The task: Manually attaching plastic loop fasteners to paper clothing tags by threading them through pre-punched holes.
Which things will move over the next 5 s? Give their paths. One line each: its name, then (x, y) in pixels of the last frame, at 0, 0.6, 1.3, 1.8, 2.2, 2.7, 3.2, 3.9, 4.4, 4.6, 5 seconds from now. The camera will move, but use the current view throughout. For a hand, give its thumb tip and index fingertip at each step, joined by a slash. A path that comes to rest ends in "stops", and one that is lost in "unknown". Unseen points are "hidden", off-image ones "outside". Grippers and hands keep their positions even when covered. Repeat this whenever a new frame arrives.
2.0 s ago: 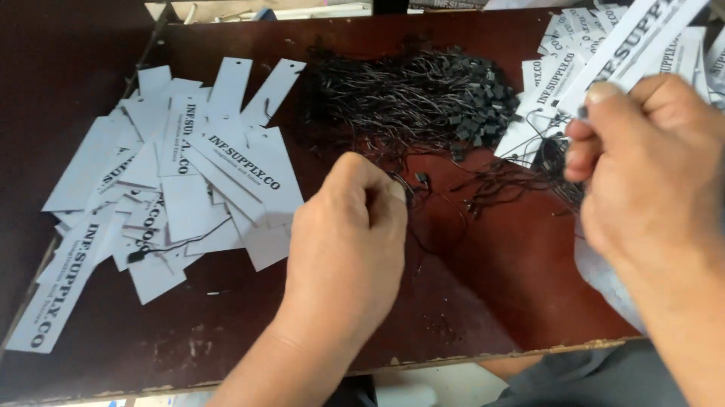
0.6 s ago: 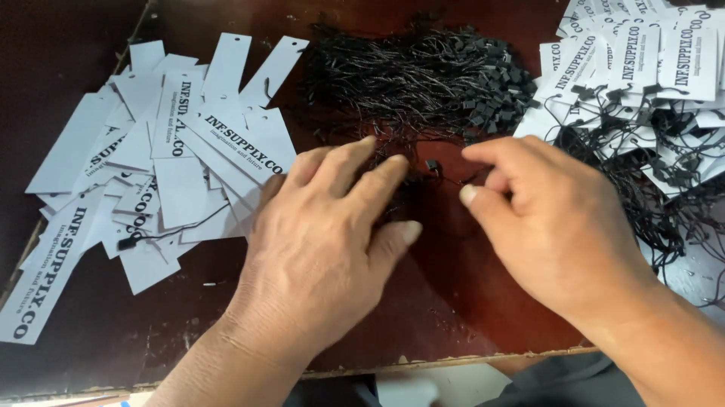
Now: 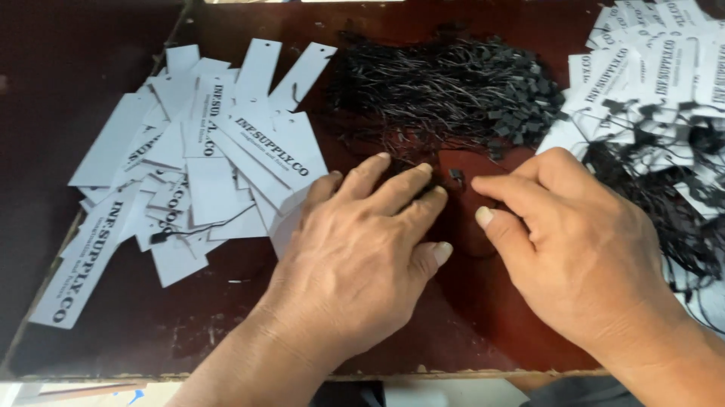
black string loop fastener: (461, 199) (461, 199) (425, 189) (437, 182) (441, 189) (450, 185) (469, 185) (486, 168) (476, 167) (473, 169) (480, 153)
left hand: (443, 243)/(438, 186) (427, 232)/(408, 195) (425, 232)/(414, 192) (425, 234)/(415, 194) (426, 235)/(415, 194) (428, 235)/(417, 187) (429, 234)/(416, 187) (456, 177)/(473, 178) (452, 167)/(444, 180) (456, 169)/(445, 192) (478, 193)/(472, 127)
right hand: (492, 212)/(482, 179) (443, 196)/(440, 191) (451, 198)/(445, 186) (444, 188)/(460, 193) (447, 188)/(463, 193) (459, 178)/(474, 192) (483, 176)/(475, 174) (481, 164)/(485, 180) (483, 180)/(473, 146) (471, 182)/(462, 171) (477, 160)/(475, 157)

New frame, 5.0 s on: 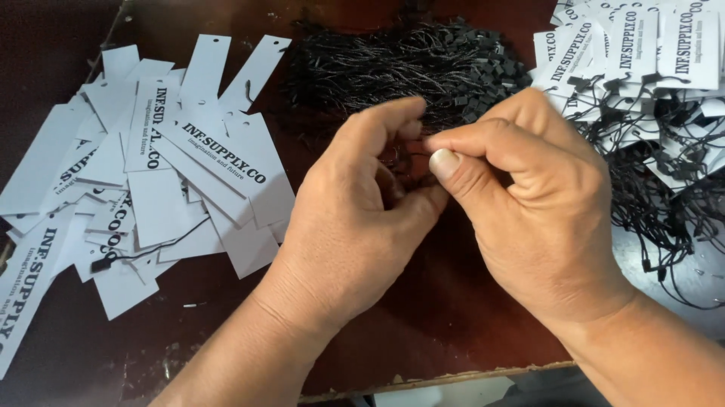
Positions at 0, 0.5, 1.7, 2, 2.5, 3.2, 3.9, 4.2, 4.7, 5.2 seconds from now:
black string loop fastener: (424, 147) (444, 153) (637, 122) (610, 143) (411, 169) (409, 165) (421, 166) (419, 153) (416, 165) (422, 172)
left hand: (439, 186)/(427, 114) (432, 178)/(435, 172) (388, 162)/(399, 168) (381, 161)/(397, 157) (390, 197)/(425, 163) (394, 174)/(407, 154) (411, 154)/(410, 134) (401, 164)/(420, 158) (397, 159)/(406, 138) (229, 139)/(143, 128)
right hand: (435, 150)/(432, 147) (463, 144)/(457, 138) (663, 133)/(647, 102) (638, 144)/(625, 102) (407, 168)/(391, 157) (414, 171)/(417, 152) (410, 189)/(417, 196) (423, 165)/(427, 176) (424, 178)/(425, 183) (432, 164)/(433, 180)

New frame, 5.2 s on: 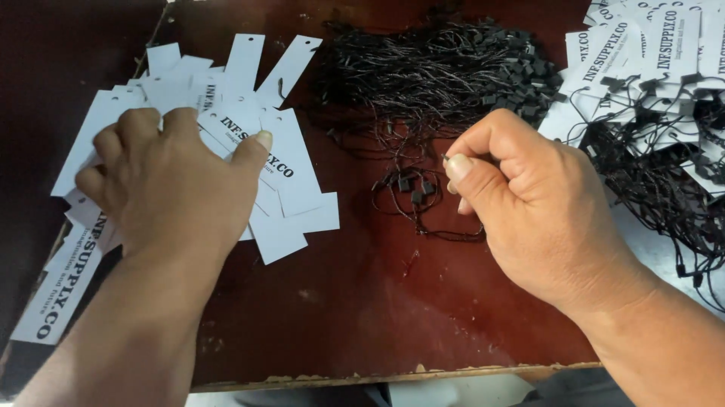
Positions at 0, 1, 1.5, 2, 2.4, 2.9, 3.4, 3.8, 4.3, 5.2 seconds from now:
white printed paper tag: (254, 154) (386, 186) (458, 195) (442, 214) (437, 219) (441, 239) (487, 245) (518, 238) (672, 84) outside
black string loop fastener: (449, 170) (461, 146) (474, 138) (473, 139) (467, 152) (456, 160) (450, 160) (443, 161) (488, 176) (693, 94)
left hand: (262, 135)/(184, 123) (357, 160)/(360, 112) (468, 144)/(484, 123) (462, 156)/(480, 148) (462, 160)/(479, 151) (447, 160)/(447, 184) (440, 158)/(438, 189) (425, 155)/(429, 185) (408, 151)/(413, 180) (450, 188)/(447, 200)
right hand: (459, 162)/(459, 177) (470, 144)/(472, 158) (489, 133)/(495, 155) (490, 139)/(487, 162) (484, 149)/(480, 174) (457, 164)/(473, 183) (457, 167)/(456, 183) (468, 182)/(442, 160) (538, 106)/(520, 113) outside

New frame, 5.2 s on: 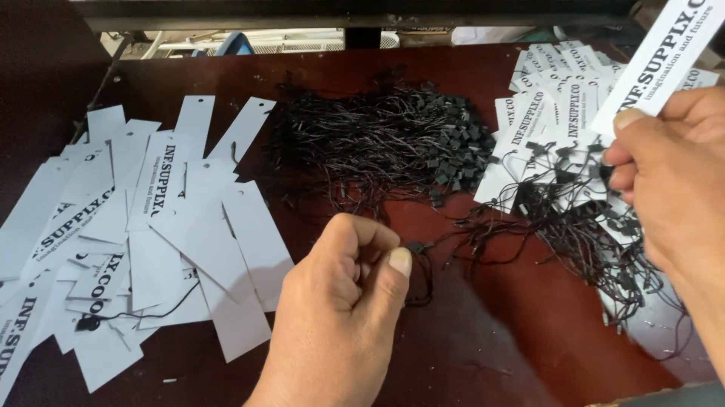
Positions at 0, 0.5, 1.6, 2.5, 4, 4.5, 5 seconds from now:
white printed paper tag: (659, 57) (609, 120) stops
black string loop fastener: (419, 266) (419, 266) (404, 245) (429, 243) (411, 243) (445, 217) (392, 241)
left hand: (399, 255)/(398, 265) (396, 253)/(398, 262) (337, 213)/(342, 222) (400, 257)/(429, 196) (395, 243)/(394, 244) (352, 231)/(370, 216) (367, 255)/(386, 225)
right hand: (630, 110)/(643, 110) (603, 149)/(611, 117) (421, 233)/(419, 242) (448, 240)/(441, 250) (421, 241)/(418, 248) (479, 194)/(475, 213) (409, 256)/(399, 240)

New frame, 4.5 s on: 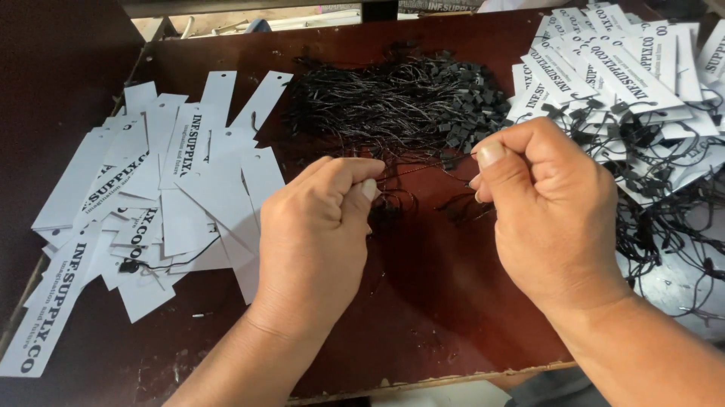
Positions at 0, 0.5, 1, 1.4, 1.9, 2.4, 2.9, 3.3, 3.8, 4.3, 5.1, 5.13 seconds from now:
white printed paper tag: (221, 200) (221, 200) (221, 200) (221, 200) (221, 200) (221, 200) (179, 196) (145, 161) (114, 139) (216, 192) (396, 274) (402, 279)
black string loop fastener: (453, 172) (399, 189) (408, 210) (407, 205) (423, 205) (422, 207) (423, 210) (423, 208) (422, 208) (421, 209) (419, 200) (419, 199)
left hand: (363, 187)/(380, 173) (376, 207)/(394, 177) (392, 211)/(406, 147) (383, 195)/(386, 138) (223, 170)/(171, 160) (233, 173)/(164, 157) (147, 153)/(149, 146) (108, 144)/(108, 96) (69, 124)/(100, 89) (232, 105)/(209, 120) (384, 184)/(394, 194) (397, 187)/(400, 196)
right hand: (488, 149)/(484, 168) (415, 205)/(404, 185) (416, 210)/(424, 222) (419, 202)/(437, 217) (431, 191)/(437, 206) (430, 192)/(435, 208) (430, 192)/(432, 209) (428, 191)/(432, 207) (427, 192)/(432, 207) stops

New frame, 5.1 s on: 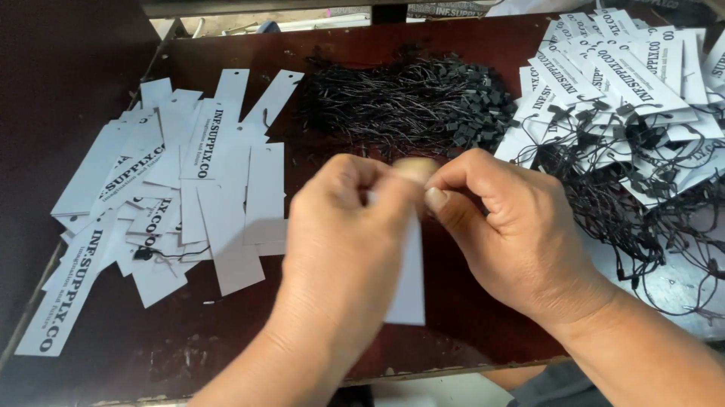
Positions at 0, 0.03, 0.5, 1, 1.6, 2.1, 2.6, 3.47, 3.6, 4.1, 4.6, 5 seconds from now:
white printed paper tag: (406, 260) (412, 265) (426, 252) (447, 257) (428, 249) (495, 249) (471, 270) (474, 273) (469, 264) (449, 263) (497, 135) (582, 83)
black string loop fastener: (427, 194) (427, 193) (432, 179) (439, 175) (437, 180) (443, 178) (424, 194) (422, 198) (417, 197) (404, 188) (425, 198) (460, 187)
left hand: (394, 178)/(403, 188) (407, 181)/(409, 190) (441, 198)/(406, 159) (429, 196)/(420, 164) (432, 197)/(443, 187) (431, 186)/(429, 197) (415, 197)/(405, 215) (414, 202)/(412, 217) (412, 204)/(408, 217) (393, 190)/(393, 213) (409, 203)/(405, 220) (337, 175)/(337, 193)
right hand: (433, 190)/(436, 197) (434, 190)/(436, 198) (443, 181)/(444, 184) (445, 178)/(446, 182) (442, 182)/(442, 190) (443, 199)/(447, 226) (427, 206)/(452, 241) (430, 201)/(425, 217) (429, 202)/(424, 211) (411, 227)/(404, 213) (453, 180)/(431, 190) (527, 123)/(499, 143)

